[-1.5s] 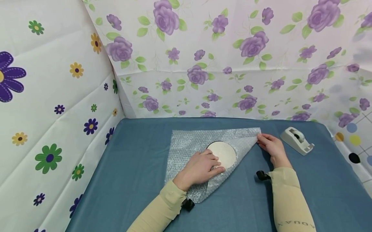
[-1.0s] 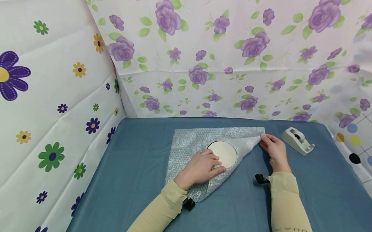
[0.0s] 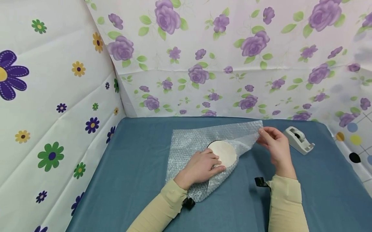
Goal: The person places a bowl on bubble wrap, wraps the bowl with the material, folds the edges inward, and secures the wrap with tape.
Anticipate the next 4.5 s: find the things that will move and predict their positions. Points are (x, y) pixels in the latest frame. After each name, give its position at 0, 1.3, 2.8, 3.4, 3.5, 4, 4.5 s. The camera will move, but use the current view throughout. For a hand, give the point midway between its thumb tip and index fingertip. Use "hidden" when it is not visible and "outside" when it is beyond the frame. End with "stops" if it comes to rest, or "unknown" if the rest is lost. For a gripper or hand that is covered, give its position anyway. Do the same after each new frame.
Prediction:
clear bubble wrap sheet: (202, 148) (202, 149) (202, 172) (201, 162) stops
left hand: (220, 165) (220, 165) (209, 155) (191, 141) (189, 140) (182, 136) (181, 135)
right hand: (256, 129) (239, 136) (227, 145) (221, 149) (220, 150) (217, 153) (215, 157)

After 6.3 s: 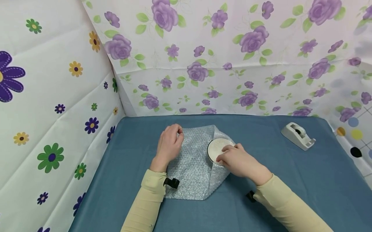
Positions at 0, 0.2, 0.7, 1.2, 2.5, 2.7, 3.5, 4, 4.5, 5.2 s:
left hand: (180, 133) (180, 133) (179, 133) (170, 133) (177, 131) (179, 132) (183, 133) (191, 135) (191, 135) (194, 140)

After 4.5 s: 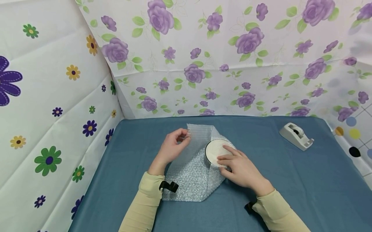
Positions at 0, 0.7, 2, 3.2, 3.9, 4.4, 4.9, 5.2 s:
clear bubble wrap sheet: (199, 163) (200, 164) (205, 167) (207, 171) (209, 172) (210, 173) stops
left hand: (189, 137) (192, 141) (205, 147) (211, 156) (213, 160) (213, 162) stops

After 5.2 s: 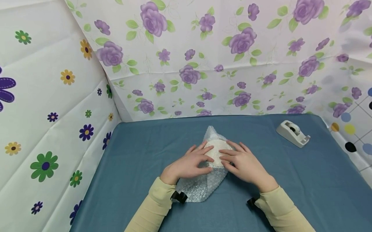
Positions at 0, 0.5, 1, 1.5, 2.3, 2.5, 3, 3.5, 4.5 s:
clear bubble wrap sheet: (209, 175) (209, 174) (207, 171) (202, 162) stops
left hand: (211, 164) (210, 164) (209, 159) (193, 147) (175, 161) (173, 162) (168, 164) (166, 167) (166, 168)

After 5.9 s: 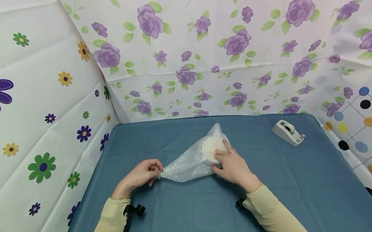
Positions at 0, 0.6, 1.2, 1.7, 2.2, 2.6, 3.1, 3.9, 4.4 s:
clear bubble wrap sheet: (198, 159) (200, 156) (206, 153) (210, 150) (210, 151) (211, 152) (213, 151) (216, 151) (217, 151)
left hand: (161, 170) (166, 156) (181, 143) (193, 137) (198, 139) (203, 141) (209, 139) (214, 140) (217, 145)
right hand: (211, 160) (211, 160) (212, 160) (212, 159) (212, 159) (215, 158) (216, 160) (221, 157) (225, 154)

